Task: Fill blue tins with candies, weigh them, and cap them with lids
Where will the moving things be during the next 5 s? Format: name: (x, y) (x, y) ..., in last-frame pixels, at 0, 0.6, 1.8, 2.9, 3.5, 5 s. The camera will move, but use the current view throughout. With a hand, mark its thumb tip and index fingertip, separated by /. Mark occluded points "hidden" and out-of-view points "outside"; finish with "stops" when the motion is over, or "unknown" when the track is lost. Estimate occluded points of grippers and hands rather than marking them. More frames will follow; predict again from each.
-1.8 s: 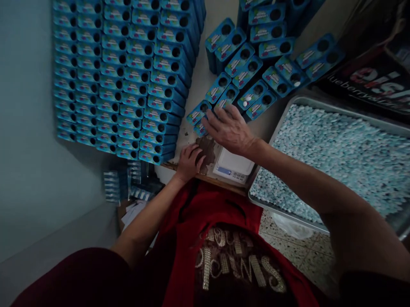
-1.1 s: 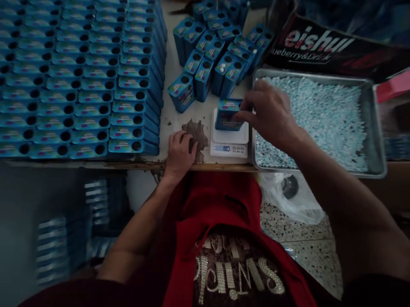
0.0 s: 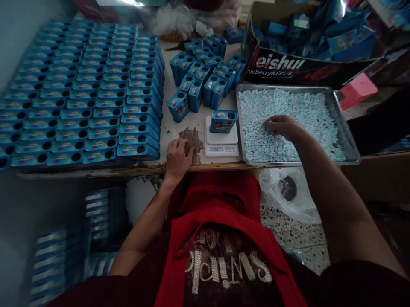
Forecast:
handful of pale blue candies: (270, 127) (267, 123) (262, 119) (247, 106) hidden hidden
right hand: (259, 128)/(266, 126) (252, 118)/(260, 115) (255, 115)/(256, 110) (236, 101)/(238, 100) (225, 109)/(235, 110) (232, 103)/(234, 105)

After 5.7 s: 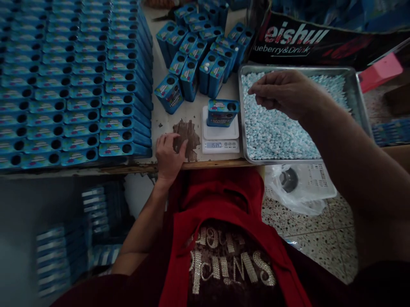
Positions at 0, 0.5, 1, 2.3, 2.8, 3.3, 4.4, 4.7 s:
blue candy tin: (222, 113) (231, 107) (159, 151) (149, 152) stops
blue candy tin: (169, 93) (169, 93) (168, 95) (228, 112) stops
handful of pale blue candies: hidden hidden hidden hidden (292, 107) (284, 103) (261, 77) (252, 81)
left hand: (183, 142)/(179, 138) (228, 118)/(232, 96) (158, 153)/(162, 142) (135, 144)/(132, 122) (149, 148)/(158, 131) (152, 158)/(164, 140) (210, 120)/(197, 108) (213, 119)/(201, 103)
right hand: (247, 91)/(253, 94) (230, 65)/(224, 62) (178, 93)/(161, 87) (266, 126)/(265, 120) (281, 99)/(288, 98) (275, 92)/(284, 100) (244, 90)/(251, 87) (238, 93)/(242, 91)

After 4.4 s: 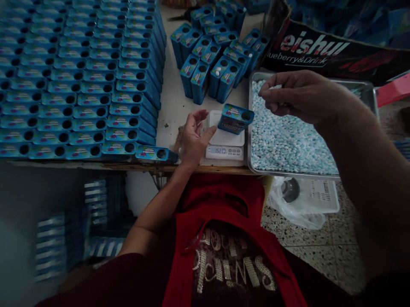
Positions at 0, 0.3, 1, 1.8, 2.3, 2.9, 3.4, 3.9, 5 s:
blue candy tin: (235, 119) (235, 119) (235, 119) (162, 137) (164, 143) stops
blue candy tin: (199, 82) (199, 82) (199, 82) (200, 82) (211, 88) (233, 118) stops
handful of pale blue candies: (274, 89) (265, 92) hidden hidden hidden hidden (282, 106) (260, 97) (285, 112)
left hand: (217, 126)/(205, 112) (220, 125)/(210, 107) (231, 123)/(217, 99) (165, 139)/(170, 131) (161, 160)/(173, 133) (182, 144)/(191, 123) (222, 134)/(216, 101) (228, 131)/(217, 104) (205, 132)/(206, 109)
right hand: (255, 99)/(263, 98) (249, 102)/(253, 101) (239, 104)/(245, 108) (210, 71)/(204, 74) (208, 81)/(209, 83) (262, 97)/(267, 105) (267, 96)/(275, 100) (242, 111)/(246, 110) (276, 103)/(277, 104)

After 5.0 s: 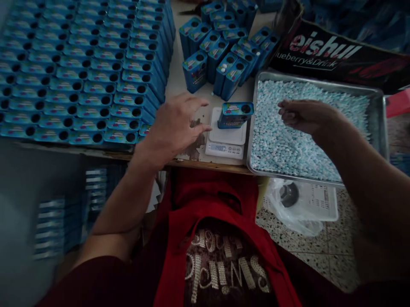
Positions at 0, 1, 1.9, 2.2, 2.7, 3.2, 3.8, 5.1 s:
blue candy tin: (235, 115) (235, 114) (234, 114) (234, 114) (238, 113) (168, 118) (171, 129) hidden
blue candy tin: (195, 71) (195, 71) (195, 71) (195, 71) (195, 71) (193, 70) (232, 110) (235, 117)
left hand: (205, 127)/(208, 104) (208, 123)/(211, 100) (200, 113)/(207, 92) (217, 119)/(226, 97) (236, 118)/(241, 107) (171, 121)/(173, 113) (181, 134)/(182, 116) (209, 127)/(219, 101)
right hand: (281, 104)/(281, 104) (247, 111)/(240, 106) (268, 141)/(265, 131) (270, 130)/(272, 130) (250, 101)/(250, 97) (198, 63)/(201, 65) (236, 111)/(238, 112) (274, 126)/(281, 127)

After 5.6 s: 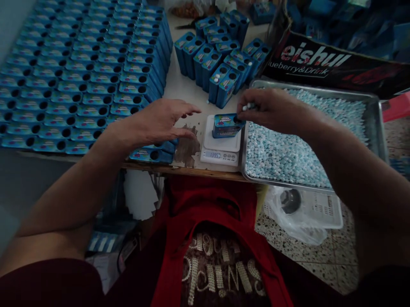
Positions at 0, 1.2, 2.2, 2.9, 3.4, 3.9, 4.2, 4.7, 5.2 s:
handful of pale blue candies: (249, 107) (305, 133) (266, 112) hidden hidden hidden hidden hidden hidden
left hand: (201, 132)/(202, 112) (221, 123)/(219, 118) (205, 110)/(207, 99) (208, 124)/(209, 108) (207, 126)/(209, 110) (211, 129)/(215, 112) (217, 131)/(220, 110) (210, 134)/(217, 107) (207, 128)/(208, 103)
right hand: (237, 117)/(237, 116) (291, 128)/(299, 135) (251, 115)/(258, 112) (241, 121)/(240, 119) (239, 118)/(242, 112) (256, 113)/(255, 111) (229, 115)/(239, 112) (261, 147)/(255, 142) (264, 128)/(271, 131)

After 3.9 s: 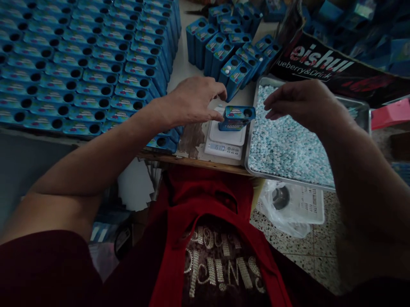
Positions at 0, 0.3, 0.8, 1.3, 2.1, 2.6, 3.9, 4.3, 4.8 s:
blue candy tin: (237, 118) (236, 117) (237, 118) (237, 118) (237, 118) (239, 118) hidden (175, 112) (175, 112)
blue candy tin: (236, 81) (236, 81) (236, 81) (236, 81) (236, 81) (240, 77) (235, 121) stops
left hand: (220, 120)/(225, 104) (224, 123)/(229, 103) (218, 125)/(226, 99) (217, 119)/(218, 94) (228, 125)/(231, 101) (233, 128)/(239, 103) unknown
right hand: (265, 108)/(265, 105) (242, 107)/(252, 104) (263, 143)/(258, 138) (269, 124)/(275, 128) (261, 88)/(271, 93) (246, 78)/(242, 76) (269, 104)/(268, 109) (274, 120)/(276, 121) (277, 123)/(279, 127)

